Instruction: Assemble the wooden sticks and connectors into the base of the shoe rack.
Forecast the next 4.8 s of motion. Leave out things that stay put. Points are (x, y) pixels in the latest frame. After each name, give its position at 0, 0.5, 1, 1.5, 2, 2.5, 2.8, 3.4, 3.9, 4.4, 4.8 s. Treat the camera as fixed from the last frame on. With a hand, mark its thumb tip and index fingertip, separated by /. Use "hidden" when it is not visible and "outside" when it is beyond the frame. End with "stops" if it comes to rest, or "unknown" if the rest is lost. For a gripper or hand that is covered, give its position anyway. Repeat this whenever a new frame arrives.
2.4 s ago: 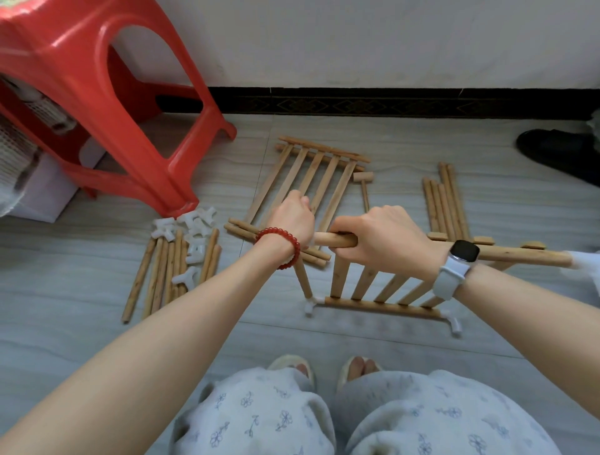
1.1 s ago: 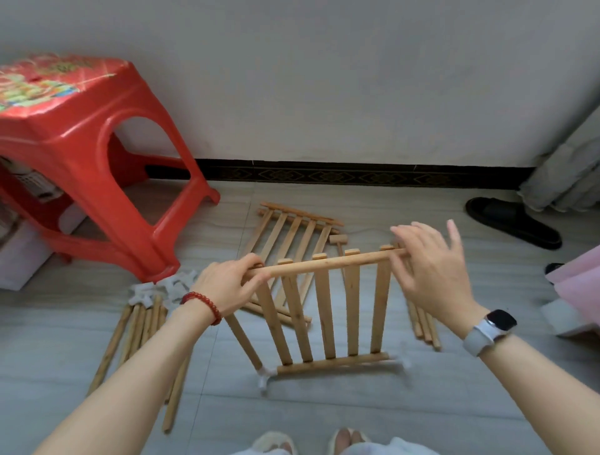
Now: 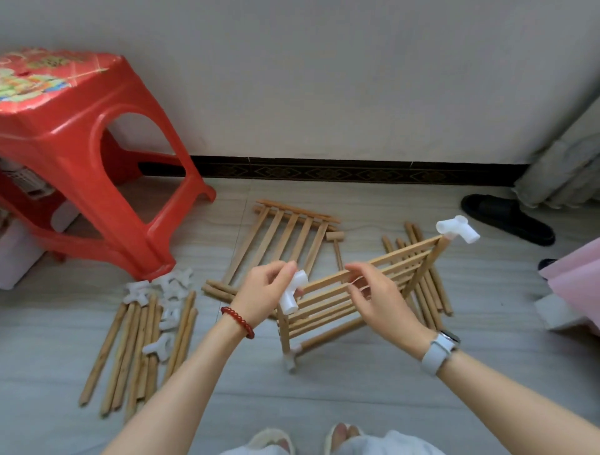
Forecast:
slatted wooden shelf with white corner connectors: (352, 300) (334, 285) (320, 274) (314, 314) (295, 325) (285, 321) (278, 321) (293, 312) (316, 309) (321, 305) (315, 325)
long wooden stick: (409, 286) (405, 285) (399, 279) (499, 237) (348, 363) (280, 312) (271, 294) (287, 283) (313, 271) (317, 275) (325, 284)
white plastic corner connector: (457, 228) (413, 209) (382, 195) (421, 259) (421, 271) (408, 268) (402, 269) (420, 271) (416, 261) (413, 260) (415, 279)
right hand: (349, 284)/(342, 268) (419, 318)/(425, 325) (403, 323)/(410, 329) (411, 287)/(412, 279) (322, 281)/(321, 283) (256, 283)/(268, 281) (247, 283)/(255, 281) (288, 285)/(315, 274) (395, 265)/(410, 220) (417, 262)/(418, 254) (408, 275)/(420, 275)

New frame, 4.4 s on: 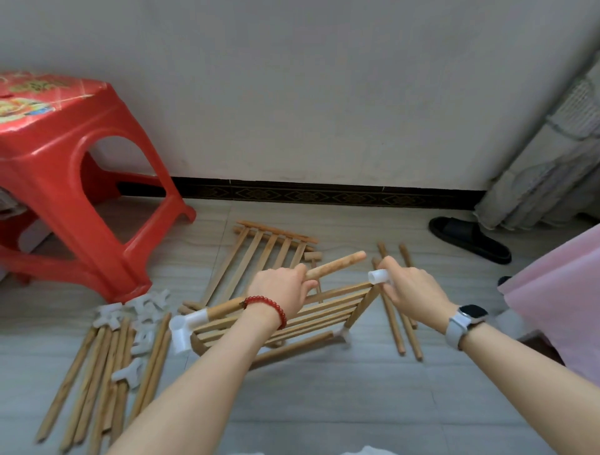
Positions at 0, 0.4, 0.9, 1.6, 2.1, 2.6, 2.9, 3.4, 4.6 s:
slatted wooden shelf with white corner connectors: (295, 321) (290, 341) (291, 351) (291, 360) (291, 359) (293, 354) (296, 352) (296, 350) (302, 351)
long wooden stick: (286, 288) (292, 297) (294, 308) (297, 315) (300, 320) (303, 318) (301, 319) (305, 323) (291, 298)
white plastic corner connector: (381, 277) (383, 294) (390, 304) (395, 311) (396, 306) (394, 298) (397, 298) (397, 294) (401, 275)
left hand: (318, 275)/(303, 278) (321, 302)/(312, 295) (315, 300)/(313, 304) (315, 304)/(318, 310) (317, 307)/(321, 314) (322, 306)/(323, 312) (323, 307)/(326, 308) (345, 315)/(352, 288) (348, 281)/(350, 269)
right hand: (384, 278)/(385, 271) (376, 290)/(387, 290) (389, 298)/(388, 294) (372, 315)/(398, 304) (379, 303)/(397, 300) (397, 291)/(400, 291) (396, 293)/(401, 295) (403, 296)/(400, 288) (389, 287)/(396, 253)

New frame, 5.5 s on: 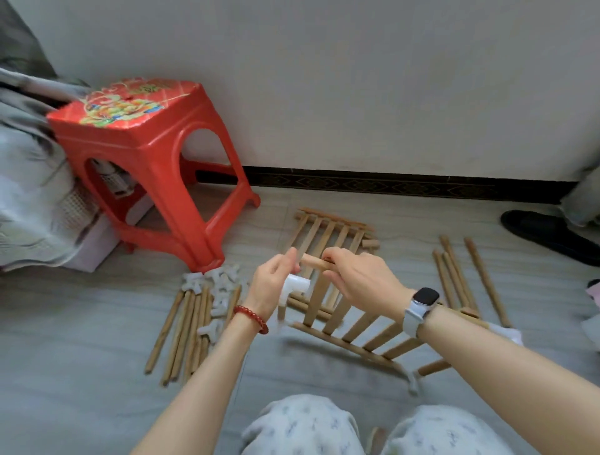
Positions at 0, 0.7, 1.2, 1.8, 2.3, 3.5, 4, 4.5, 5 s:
slatted wooden shelf with white corner connectors: (370, 324) (361, 329) (361, 330) (364, 305) (361, 293) (340, 336) (336, 334) (331, 332) (331, 332)
long wooden stick: (282, 305) (283, 325) (288, 327) (291, 308) (292, 301) (271, 332) stops
white plastic corner connector: (293, 285) (290, 291) (297, 294) (298, 268) (286, 249) (281, 271) (273, 277) stops
short wooden stick: (234, 324) (234, 324) (234, 324) (234, 324) (234, 324) (234, 324) (234, 324) (241, 334) (347, 328)
short wooden stick: (231, 310) (231, 310) (231, 310) (231, 310) (231, 310) (231, 310) (231, 310) (249, 313) (339, 306)
left hand: (298, 245)/(300, 272) (278, 265)/(292, 273) (287, 267)/(300, 272) (299, 233)/(300, 254) (292, 237)/(292, 236) (270, 318)/(275, 320) (250, 337)/(244, 328) (236, 358)/(224, 351) (342, 358)/(330, 341)
right hand: (322, 267)/(322, 256) (312, 293)/(319, 281) (316, 296)/(319, 282) (383, 258)/(385, 246) (441, 245)/(445, 237) (408, 328)/(405, 329) (404, 335)/(406, 320) (363, 335)/(359, 313) (347, 321)/(348, 336)

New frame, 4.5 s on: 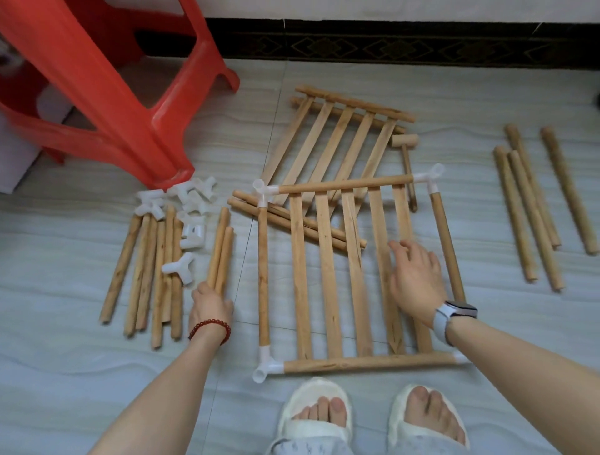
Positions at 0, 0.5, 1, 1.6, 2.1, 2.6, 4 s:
slatted wooden shelf with white corner connectors: (356, 272) (356, 272) (354, 265) (360, 275) (363, 277) (367, 280) (353, 274)
long wooden stick: (263, 277) (263, 277) (263, 273) (268, 279) (268, 277) (275, 285) (261, 278)
short wooden stick: (221, 277) (409, 284) outside outside outside outside (550, 447)
short wooden stick: (216, 260) (410, 258) (430, 319) (450, 331) (443, 315) (465, 314) (224, 400)
left hand: (221, 300)/(205, 291) (372, 308)/(352, 282) (387, 326)/(378, 313) (396, 334)/(387, 334) (398, 330)/(390, 334) (416, 335)/(406, 337) (255, 384)/(258, 373)
right hand: (398, 270)/(392, 240) (386, 259)/(388, 282) outside outside (595, 365)/(597, 396) (514, 361)/(498, 369) (225, 396)/(231, 382)

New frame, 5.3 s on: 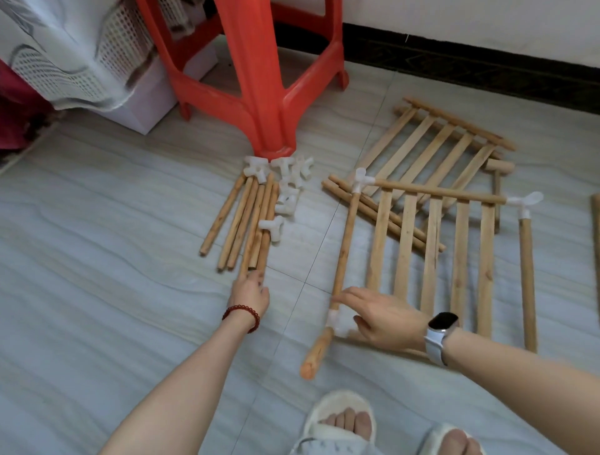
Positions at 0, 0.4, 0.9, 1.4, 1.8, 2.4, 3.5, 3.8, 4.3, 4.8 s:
slatted wooden shelf with white corner connectors: (430, 267) (430, 267) (430, 267) (430, 267) (430, 267) (428, 270) (430, 289) (434, 284) (431, 292) (445, 289)
long wooden stick: (344, 251) (344, 251) (344, 251) (344, 251) (344, 251) (338, 260) (342, 273) (348, 268) (347, 273) (360, 269)
white plastic corner connector: (362, 180) (362, 180) (362, 180) (362, 180) (362, 180) (361, 181) (358, 208) (366, 204) (361, 215) (366, 214)
short wooden stick: (267, 230) (271, 223) (273, 231) (349, 209) (439, 184) (314, 113) (322, 141) (323, 132) (336, 159) (341, 170)
short wooden stick: (256, 227) (259, 222) (249, 233) (354, 214) (439, 198) (460, 206) (454, 236) (460, 233) (452, 242) (455, 232)
bare slatted wooden panel: (419, 164) (419, 164) (419, 164) (419, 164) (419, 164) (419, 164) (422, 152) (429, 143) stops
bare slatted wooden panel: (415, 173) (415, 173) (415, 173) (415, 173) (415, 173) (415, 173) (418, 160) (424, 152) stops
left hand: (262, 284)/(259, 272) (269, 256)/(255, 246) (271, 261)/(266, 264) (314, 248)/(305, 244) (395, 216)/(400, 209) (355, 160)/(355, 156) (362, 179)/(364, 177) (365, 170)/(366, 167) (363, 196)/(362, 192) (361, 202)/(358, 197)
right hand: (354, 311)/(327, 290) (371, 278)/(356, 266) (380, 275)/(367, 271) (356, 196)/(353, 204) (436, 171)/(433, 191) (430, 197)/(420, 188) (433, 224)/(423, 209) (435, 219)/(426, 211) (428, 236)/(419, 218) (437, 227)/(423, 215)

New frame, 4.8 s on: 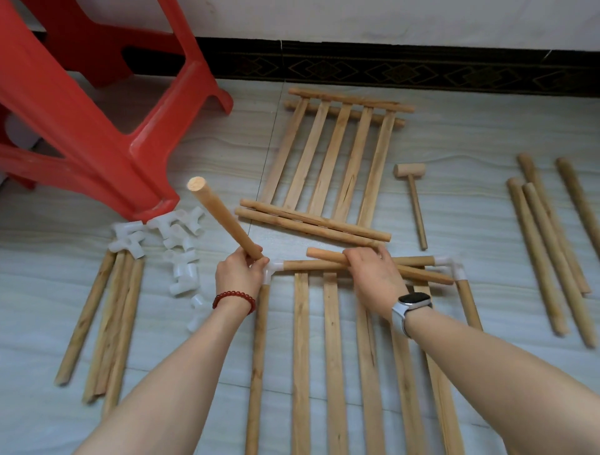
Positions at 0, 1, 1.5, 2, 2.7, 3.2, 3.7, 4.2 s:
short wooden stick: (228, 221) (239, 223) (243, 224) (251, 221) (247, 228) (251, 234) (253, 224) (253, 224)
short wooden stick: (380, 266) (543, 209) (526, 211) (528, 221) (515, 227) stops
left hand: (263, 255)/(260, 248) (263, 252)/(261, 248) (271, 221)/(262, 215) (241, 150)/(247, 157) (245, 162)/(239, 175) (208, 167)/(234, 195) (202, 213)/(186, 175) (215, 310)/(203, 265)
right hand: (360, 264)/(341, 251) (550, 196)/(551, 196) (536, 203)/(535, 199) (571, 170)/(590, 164) (593, 156)/(570, 148) outside/(583, 171) (428, 191)/(414, 163) (311, 306)/(296, 285)

